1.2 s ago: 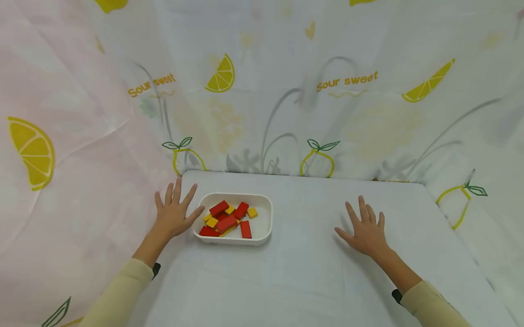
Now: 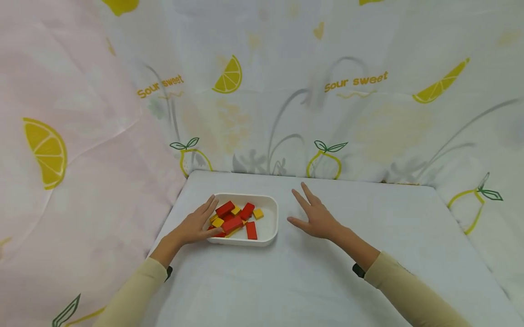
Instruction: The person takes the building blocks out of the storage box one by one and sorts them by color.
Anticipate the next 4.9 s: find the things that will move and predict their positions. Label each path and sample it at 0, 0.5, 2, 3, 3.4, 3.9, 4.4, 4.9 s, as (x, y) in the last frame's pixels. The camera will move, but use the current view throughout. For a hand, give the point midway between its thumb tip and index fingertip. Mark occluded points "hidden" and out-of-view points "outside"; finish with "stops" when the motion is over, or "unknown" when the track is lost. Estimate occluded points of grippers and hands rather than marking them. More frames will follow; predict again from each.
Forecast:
right hand: (287, 206) (267, 205) (231, 213) (227, 226) (227, 228) (229, 229) (229, 225) (226, 221)

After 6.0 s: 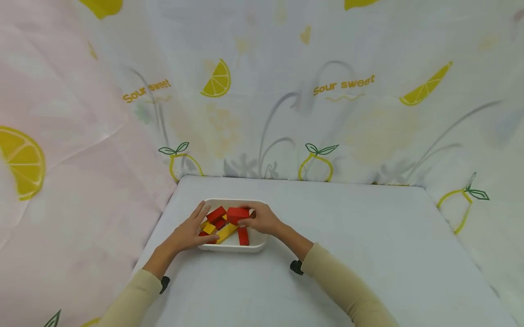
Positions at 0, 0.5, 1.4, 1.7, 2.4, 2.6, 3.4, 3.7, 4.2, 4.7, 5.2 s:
red arch block: (238, 213) (257, 202) (280, 206) (279, 205) (277, 205) stops
right hand: (232, 216) (253, 206) (276, 209) (277, 208) stops

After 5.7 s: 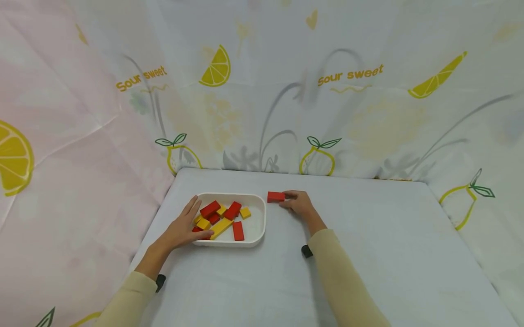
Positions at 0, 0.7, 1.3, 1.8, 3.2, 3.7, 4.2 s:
right hand: (277, 199) (277, 199) (278, 198) (284, 196) (238, 208) (221, 213) (213, 213)

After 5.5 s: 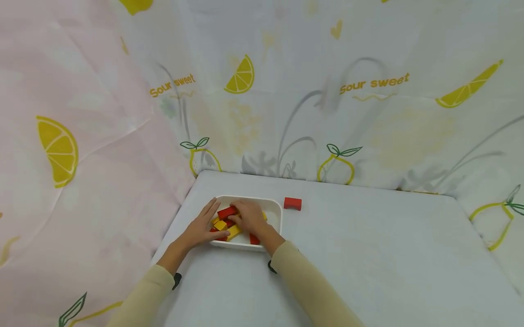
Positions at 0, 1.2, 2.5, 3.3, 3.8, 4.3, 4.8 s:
red rectangular block: (227, 213) (228, 213) (228, 212) (228, 212) (229, 211) (231, 204) (243, 196)
right hand: (224, 211) (227, 214) (226, 214) (226, 212) (226, 211) (227, 206) (240, 199)

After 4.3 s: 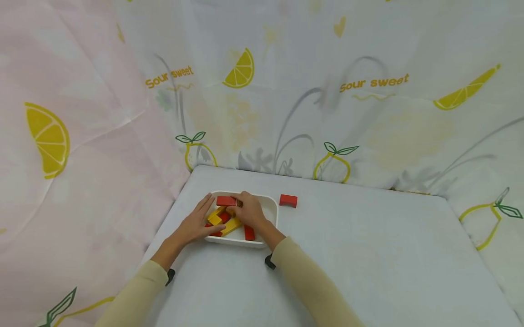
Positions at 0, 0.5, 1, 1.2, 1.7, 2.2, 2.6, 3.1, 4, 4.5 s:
red rectangular block: (227, 201) (240, 193) (270, 195) (283, 194) (305, 198) (311, 201) (312, 205) (311, 205) stops
right hand: (223, 203) (237, 196) (266, 198) (279, 198) (303, 201) (310, 204) (310, 208) (308, 207) stops

